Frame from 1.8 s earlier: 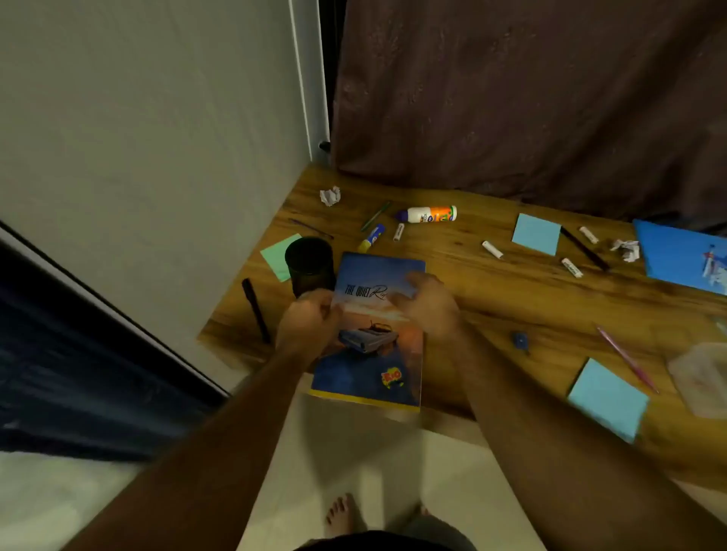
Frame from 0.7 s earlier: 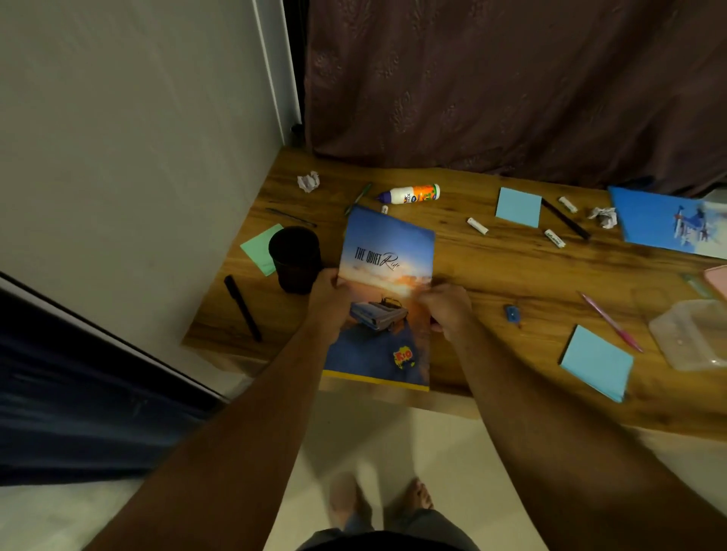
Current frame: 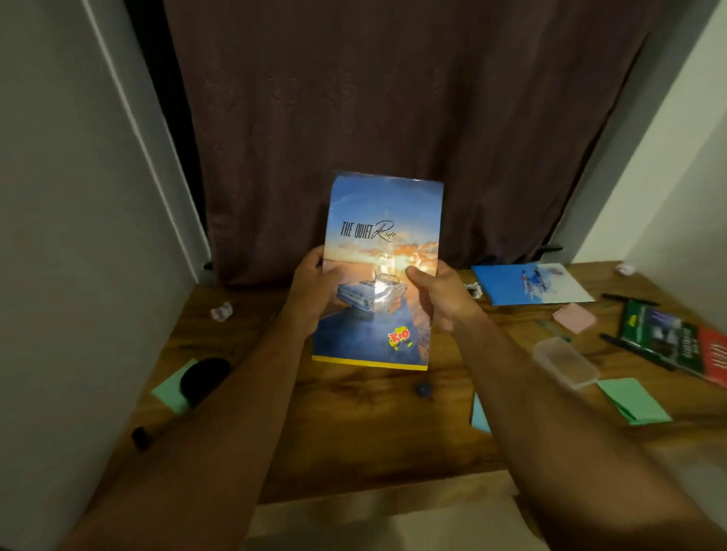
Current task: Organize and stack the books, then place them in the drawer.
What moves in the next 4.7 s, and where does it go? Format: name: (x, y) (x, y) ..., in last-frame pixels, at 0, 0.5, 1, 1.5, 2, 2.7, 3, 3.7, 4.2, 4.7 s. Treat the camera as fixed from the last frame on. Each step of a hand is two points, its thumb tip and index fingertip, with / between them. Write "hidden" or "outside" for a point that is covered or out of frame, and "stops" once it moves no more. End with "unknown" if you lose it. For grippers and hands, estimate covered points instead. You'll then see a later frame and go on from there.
notebook with car and sunset cover: (379, 273) (504, 283) (596, 295) (577, 275) (619, 274) (601, 261) (605, 274) (606, 269) (634, 239) (609, 219)
blue and white notebook: (532, 284) (532, 284) (532, 284) (532, 284) (532, 284) (532, 284) (529, 275) (533, 262) (565, 239) (578, 236)
left hand: (339, 268)/(339, 249) (474, 270)/(466, 255) (567, 283)/(558, 269) (549, 252)/(549, 244) (520, 255)/(512, 252) (512, 266)/(504, 261) (531, 308)/(518, 288) (532, 278)/(526, 277) (555, 231)/(552, 236) (596, 175)/(588, 175)
right hand: (396, 268)/(405, 272) (537, 290)/(533, 282) (634, 301)/(630, 293) (610, 278)/(609, 269) (645, 283)/(646, 269) (611, 270)/(616, 265) (623, 286)/(628, 274) (630, 275)/(633, 265) (657, 230)/(645, 222) (634, 215)/(617, 212)

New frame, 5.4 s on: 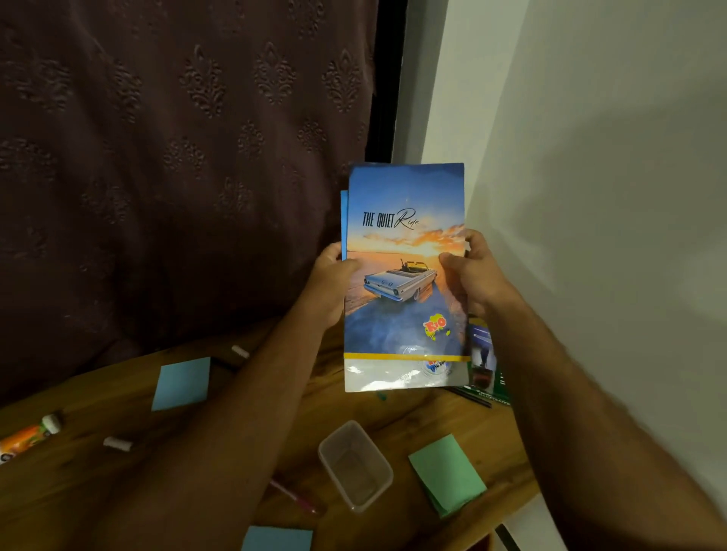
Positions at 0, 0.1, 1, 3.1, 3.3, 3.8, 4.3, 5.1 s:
notebook with car and sunset cover: (406, 264) (412, 271) (513, 309) (515, 351) (522, 346) (512, 304) (503, 323) (481, 358)
blue and white notebook: (403, 375) (411, 376) (597, 364) (585, 410) (592, 402) (567, 382) (540, 411) (503, 466)
green and red WHY book: (486, 364) (486, 364) (486, 364) (486, 364) (554, 327) (551, 326) (532, 345) (437, 396)
left hand: (359, 262)/(364, 250) (368, 267)/(374, 248) (497, 345)/(491, 347) (511, 395)/(487, 380) (489, 354)/(498, 368) (457, 308)/(457, 314) (446, 308)/(448, 313) (414, 322)/(422, 327)
right hand: (442, 261)/(447, 238) (448, 269)/(456, 230) (530, 288)/(524, 281) (538, 338)/(539, 339) (540, 335)/(539, 336) (540, 300)/(543, 292) (528, 319)/(513, 300) (508, 351)/(505, 337)

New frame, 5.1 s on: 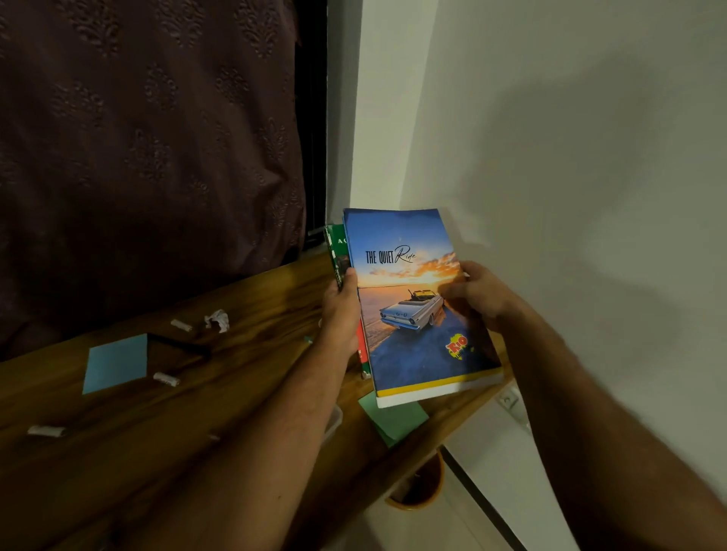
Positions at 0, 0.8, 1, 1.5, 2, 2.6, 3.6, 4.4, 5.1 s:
notebook with car and sunset cover: (416, 300) (566, 306) (548, 320) (528, 347) (457, 463) (445, 467) (469, 451) (542, 447) (526, 387)
blue and white notebook: (438, 391) (569, 405) (542, 419) (504, 459) (458, 499) (442, 496) (485, 475) (553, 473) (537, 403)
green and red WHY book: (354, 307) (400, 292) (438, 296) (442, 323) (441, 342) (456, 346) (395, 333) (493, 361) (478, 333)
left hand: (353, 272)/(361, 278) (362, 265)/(371, 275) (397, 274)/(408, 284) (394, 305)/(401, 307) (382, 316)/(388, 318) (423, 348)/(411, 332) (388, 355)/(360, 345) (484, 371)/(463, 363) (468, 347)/(464, 348)
right hand: (439, 291)/(436, 279) (594, 309)/(602, 288) (564, 319)/(571, 299) (510, 326)/(510, 306) (527, 322)/(478, 330) (480, 371)/(491, 347) (503, 362)/(489, 376) (530, 374)/(529, 369) (506, 334)/(501, 331)

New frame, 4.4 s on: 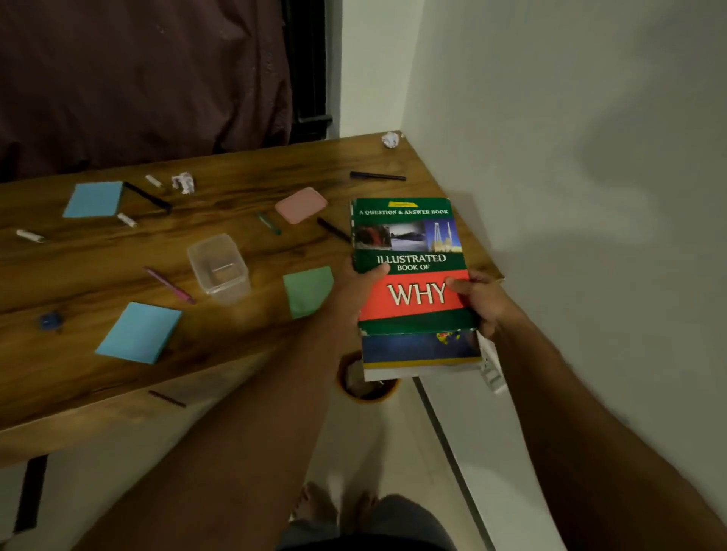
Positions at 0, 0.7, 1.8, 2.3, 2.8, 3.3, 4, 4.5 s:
notebook with car and sunset cover: (420, 347) (454, 304) stops
blue and white notebook: (423, 370) (460, 321) stops
green and red WHY book: (412, 265) (431, 246) stops
wooden desk drawer: (284, 364) (284, 364) (284, 364) (284, 364) (311, 381) (352, 410) (374, 460) (380, 480)
left hand: (390, 267)/(378, 258) (408, 254)/(403, 255) (309, 359)/(318, 365) (243, 370)/(275, 380) (248, 359)/(273, 363) (260, 384)/(261, 405) (296, 427)/(284, 419) (315, 526)/(302, 501)
right hand: (444, 284)/(443, 278) (458, 252)/(457, 250) (369, 362)/(364, 367) (392, 327)/(360, 340) (393, 322)/(366, 333) (392, 363)/(386, 369) (377, 404)/(361, 384) (401, 474)/(387, 463)

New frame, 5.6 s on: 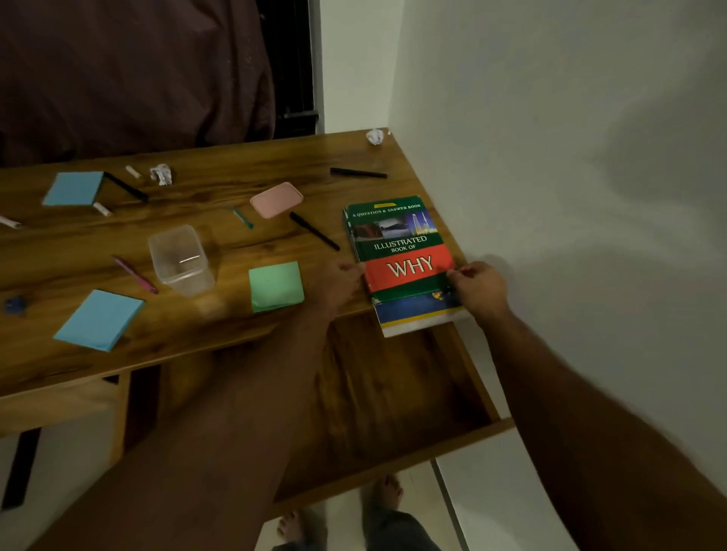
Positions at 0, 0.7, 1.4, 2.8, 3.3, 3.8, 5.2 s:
notebook with car and sunset cover: (418, 306) (420, 306) (430, 351) (406, 405) (392, 403) (393, 409) (391, 419)
blue and white notebook: (425, 324) (424, 323) (433, 373) (415, 425) (397, 419) (397, 426) (396, 436)
green and red WHY book: (400, 248) (403, 244) (411, 286) (382, 347) (388, 333) (391, 337) (387, 365)
left hand: (364, 261)/(363, 270) (372, 251)/(369, 257) (373, 301)/(373, 305) (349, 364)/(341, 364) (351, 356)/(340, 356) (354, 358)/(344, 359) (358, 381)/(358, 379)
right hand: (448, 271)/(454, 279) (441, 266)/(446, 266) (452, 303)/(455, 310) (424, 354)/(429, 355) (422, 354)/(423, 350) (407, 359)/(435, 354) (364, 390)/(371, 381)

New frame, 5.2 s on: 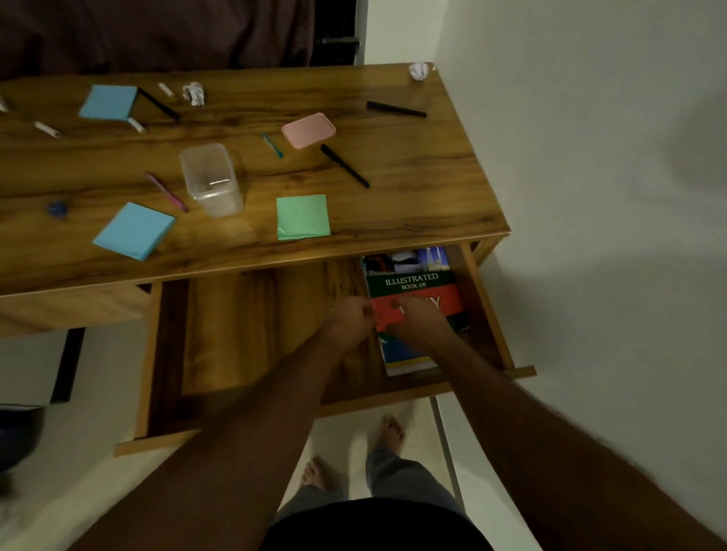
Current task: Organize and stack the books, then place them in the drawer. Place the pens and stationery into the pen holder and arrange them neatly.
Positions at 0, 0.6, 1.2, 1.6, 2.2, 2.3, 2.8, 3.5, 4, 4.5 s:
notebook with car and sunset cover: (407, 352) (424, 358) (424, 358) hidden hidden hidden hidden hidden hidden hidden
blue and white notebook: (410, 368) (439, 373) (439, 373) hidden hidden hidden hidden hidden hidden hidden
green and red WHY book: (413, 286) (370, 303) (370, 303) hidden hidden hidden hidden hidden hidden hidden
wooden desk drawer: (318, 335) (330, 341) (331, 314) (330, 293) (327, 285) (327, 285) (308, 295) (308, 295) hidden hidden
left hand: (377, 316)/(377, 315) (321, 420)/(317, 398) (305, 352)/(300, 312) (298, 293)/(277, 245) (289, 268)/(278, 245) (288, 267)/(278, 245) (201, 218)/(201, 221) (94, 168)/(105, 169) outside outside
right hand: (383, 323)/(390, 316) (347, 420)/(349, 382) (342, 351)/(342, 300) (338, 293)/(341, 243) (331, 268)/(339, 239) (329, 267)/(337, 237) (240, 195)/(259, 196) (108, 147)/(133, 135) outside outside

